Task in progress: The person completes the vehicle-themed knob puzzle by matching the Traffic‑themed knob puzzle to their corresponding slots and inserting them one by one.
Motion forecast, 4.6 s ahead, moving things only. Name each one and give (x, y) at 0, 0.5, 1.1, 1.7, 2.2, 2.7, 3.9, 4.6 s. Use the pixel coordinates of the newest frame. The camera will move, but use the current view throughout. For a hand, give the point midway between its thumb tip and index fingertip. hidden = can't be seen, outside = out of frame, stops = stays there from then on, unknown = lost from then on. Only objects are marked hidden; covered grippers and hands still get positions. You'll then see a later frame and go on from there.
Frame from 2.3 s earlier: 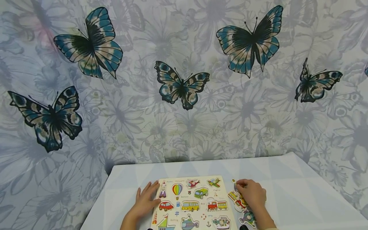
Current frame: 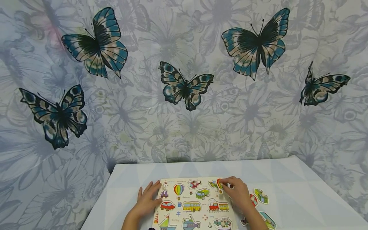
hot-air balloon puzzle piece: (220, 185) (199, 185) (184, 189) (177, 191) stops
right hand: (220, 185) (199, 185) (183, 189) (177, 193) (176, 192) (176, 192) (210, 185) (238, 183)

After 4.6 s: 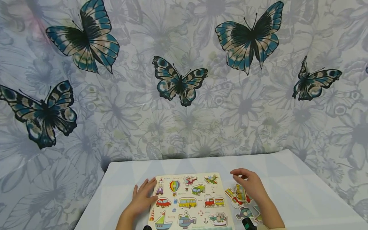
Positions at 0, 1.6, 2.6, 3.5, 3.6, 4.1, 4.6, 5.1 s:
yellow bus puzzle piece: (240, 192) (240, 193) (235, 190) (213, 192) (209, 191) (197, 199) (187, 203) (187, 203)
right hand: (233, 176) (239, 193) (235, 189) (213, 191) (210, 192) (196, 199) (188, 203) (185, 204)

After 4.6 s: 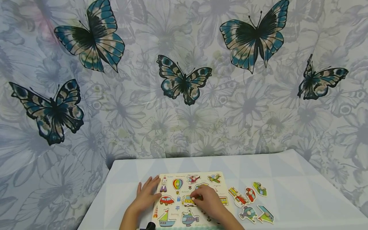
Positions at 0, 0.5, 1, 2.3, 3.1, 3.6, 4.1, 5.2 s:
right hand: (191, 201) (189, 202) (188, 202) (226, 176) (255, 177) (262, 184) (262, 187) (262, 188)

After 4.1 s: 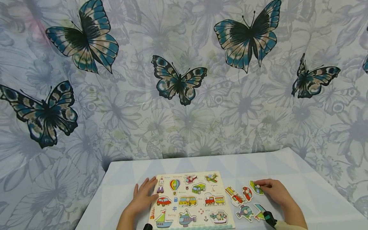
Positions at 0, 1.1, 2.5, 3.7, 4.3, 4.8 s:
green truck puzzle piece: (256, 187) (257, 187) (231, 182) (211, 185) (199, 187) (198, 188)
right hand: (259, 186) (258, 187) (232, 182) (211, 185) (200, 186) (198, 189)

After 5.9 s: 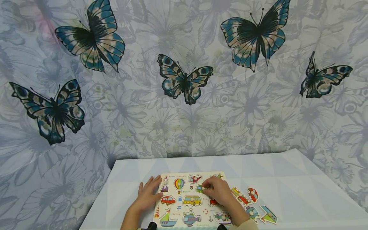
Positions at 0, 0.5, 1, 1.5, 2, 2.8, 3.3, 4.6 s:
red train puzzle piece: (240, 197) (240, 197) (240, 197) (240, 197) (240, 196) (240, 196) (240, 196) (234, 189)
right hand: (202, 191) (205, 189) (221, 185) (233, 189) (239, 195) (240, 197) (240, 197) (235, 189)

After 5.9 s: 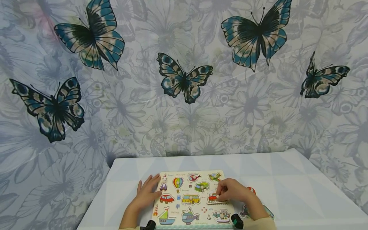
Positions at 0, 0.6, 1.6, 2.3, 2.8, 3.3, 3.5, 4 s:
right hand: (218, 199) (218, 201) (220, 197) (241, 193) (250, 194) stops

